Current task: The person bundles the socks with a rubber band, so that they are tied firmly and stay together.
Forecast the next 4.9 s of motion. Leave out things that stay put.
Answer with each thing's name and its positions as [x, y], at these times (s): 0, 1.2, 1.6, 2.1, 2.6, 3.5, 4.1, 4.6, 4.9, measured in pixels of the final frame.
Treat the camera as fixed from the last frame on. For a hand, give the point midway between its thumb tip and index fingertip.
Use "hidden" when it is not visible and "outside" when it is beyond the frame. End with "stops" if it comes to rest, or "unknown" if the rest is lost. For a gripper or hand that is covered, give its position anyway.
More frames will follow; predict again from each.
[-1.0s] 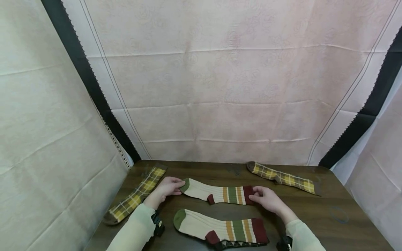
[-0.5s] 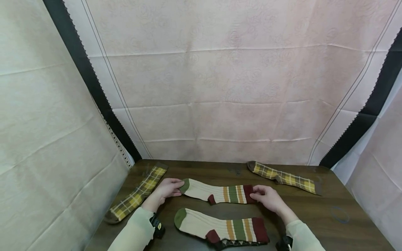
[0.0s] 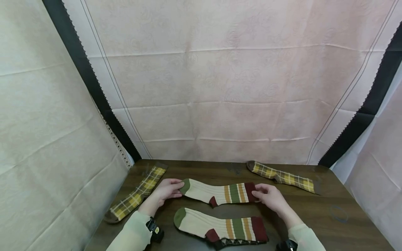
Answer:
cream striped sock: [219, 194] [220, 220] stops
left hand: [182, 183] [180, 199] [179, 202] [179, 206] [179, 212] [179, 218] [179, 216] [178, 214] [176, 205]
right hand: [251, 191] [262, 213] [261, 218] [259, 223] [259, 222] [263, 230] [261, 226] [260, 223] [259, 207]

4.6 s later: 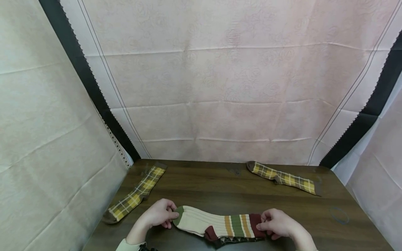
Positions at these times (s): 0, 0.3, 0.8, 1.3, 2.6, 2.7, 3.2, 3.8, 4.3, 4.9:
yellow plaid sock: [281, 178] [281, 178] [281, 178] [282, 177] [264, 183] [261, 183] [245, 191] [235, 196] stops
left hand: [177, 215] [175, 206] [174, 195] [174, 193] [186, 189] [188, 188] [194, 187] [200, 190] stops
right hand: [259, 225] [258, 208] [266, 180] [269, 178] [251, 192] [249, 193] [237, 202] [228, 205] [232, 197] [264, 186]

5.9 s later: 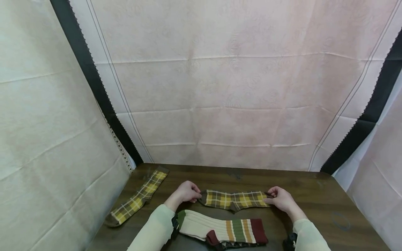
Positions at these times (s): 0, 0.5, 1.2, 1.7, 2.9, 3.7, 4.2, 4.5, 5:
yellow plaid sock: [236, 200] [236, 202] [235, 202] [234, 197] [222, 216] [220, 229] stops
left hand: [200, 196] [200, 196] [199, 196] [197, 191] [182, 197] [180, 214] [182, 214] stops
right hand: [265, 197] [265, 199] [266, 200] [265, 191] [260, 207] [257, 222] [257, 224] [256, 224] [255, 222]

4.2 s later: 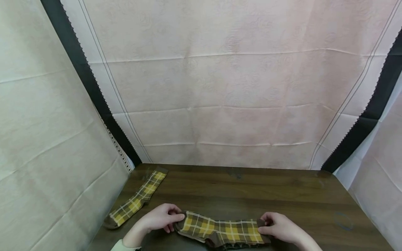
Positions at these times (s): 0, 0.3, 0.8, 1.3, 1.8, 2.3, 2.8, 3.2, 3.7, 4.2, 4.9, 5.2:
yellow plaid sock: [140, 197] [140, 197] [140, 197] [140, 197] [138, 196] [153, 195] [190, 193] [204, 197] [209, 200] stops
left hand: [181, 216] [183, 219] [183, 218] [168, 186] [160, 181] [179, 183] [209, 192] [221, 199] [225, 200] [227, 201] [204, 190] [185, 184]
right hand: [258, 224] [256, 224] [255, 222] [257, 214] [257, 207] [258, 201] [251, 196] [244, 198] [243, 198] stops

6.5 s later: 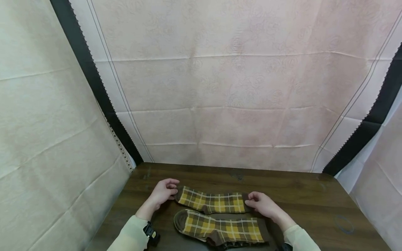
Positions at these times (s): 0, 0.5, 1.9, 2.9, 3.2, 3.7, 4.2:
yellow plaid sock: [210, 202] [215, 193] [221, 222] [221, 227] stops
left hand: [177, 186] [177, 180] [180, 200] [181, 207] [187, 198] [232, 217] [249, 237]
right hand: [245, 201] [253, 193] [266, 222] [261, 222] stops

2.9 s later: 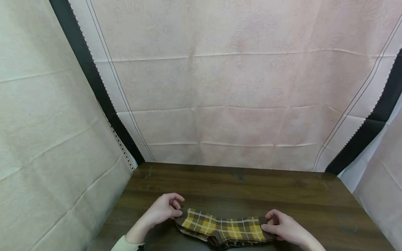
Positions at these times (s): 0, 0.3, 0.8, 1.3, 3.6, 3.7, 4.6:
blue rubber band: [347, 224] [347, 224] [347, 224] [347, 224] hidden [344, 226] [275, 215]
left hand: [182, 207] [188, 198] [233, 217] [251, 237] [250, 230] stops

